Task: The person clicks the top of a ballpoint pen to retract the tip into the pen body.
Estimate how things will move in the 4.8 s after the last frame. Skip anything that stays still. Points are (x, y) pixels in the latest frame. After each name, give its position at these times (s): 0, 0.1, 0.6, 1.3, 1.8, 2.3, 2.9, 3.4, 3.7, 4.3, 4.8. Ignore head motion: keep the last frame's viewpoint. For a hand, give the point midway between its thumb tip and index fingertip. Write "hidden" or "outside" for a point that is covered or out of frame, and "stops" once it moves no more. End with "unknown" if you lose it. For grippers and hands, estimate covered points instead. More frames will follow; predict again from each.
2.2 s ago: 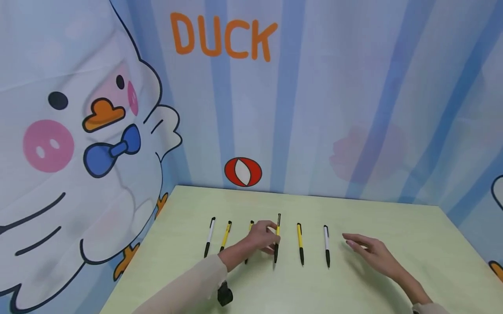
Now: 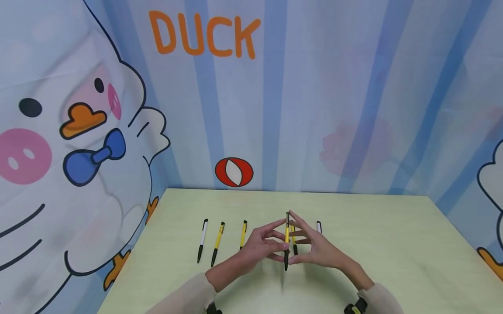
yellow ballpoint pen: (287, 241) (288, 241) (292, 242) (278, 239) (270, 242) (261, 246) (260, 248) stops
left hand: (285, 226) (284, 226) (287, 225) (280, 224) (269, 225) (264, 225) (263, 230) (270, 221) (284, 224) (293, 236) (286, 230)
right hand: (286, 228) (285, 227) (287, 228) (304, 223) (321, 231) (329, 234) (328, 234) (327, 232) (327, 232) (327, 234) (328, 229)

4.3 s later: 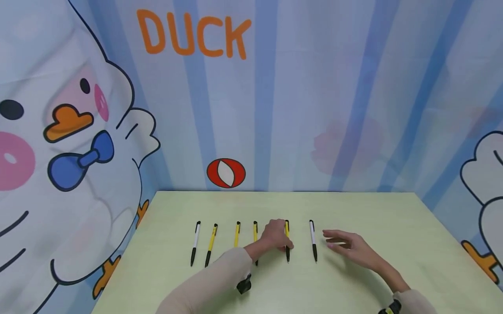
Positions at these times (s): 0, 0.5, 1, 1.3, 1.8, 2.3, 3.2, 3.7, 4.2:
yellow ballpoint pen: (288, 240) (281, 241) (272, 234) (272, 236) (279, 233) (285, 240) (289, 239) (282, 237) (277, 238)
left hand: (287, 235) (280, 229) (272, 227) (272, 228) (277, 220) (282, 225) (285, 226) (281, 225) (275, 226)
right hand: (319, 231) (320, 226) (315, 223) (308, 222) (293, 220) (282, 224) (285, 226) (293, 224) (310, 226)

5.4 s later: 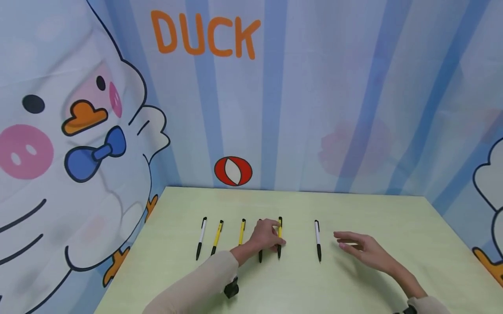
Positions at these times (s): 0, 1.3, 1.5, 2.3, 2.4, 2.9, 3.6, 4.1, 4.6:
white ballpoint pen: (318, 240) (318, 240) (331, 243) (314, 239) (308, 238) (287, 239) (288, 233) (291, 233) (303, 230)
left hand: (281, 228) (314, 225) (318, 230) (302, 224) (298, 223) (282, 223) (281, 219) (285, 221) (287, 220)
right hand: (330, 233) (338, 233) (341, 235) (336, 233) (333, 232) (318, 229) (291, 219) (283, 223) (285, 223)

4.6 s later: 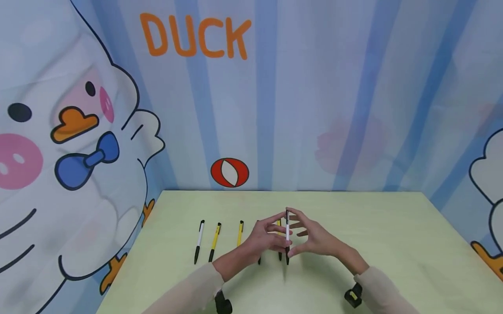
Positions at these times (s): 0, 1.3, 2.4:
white ballpoint pen: (288, 236) (280, 238) (302, 239)
left hand: (285, 220) (279, 223) (300, 229)
right hand: (283, 223) (314, 226) (331, 234)

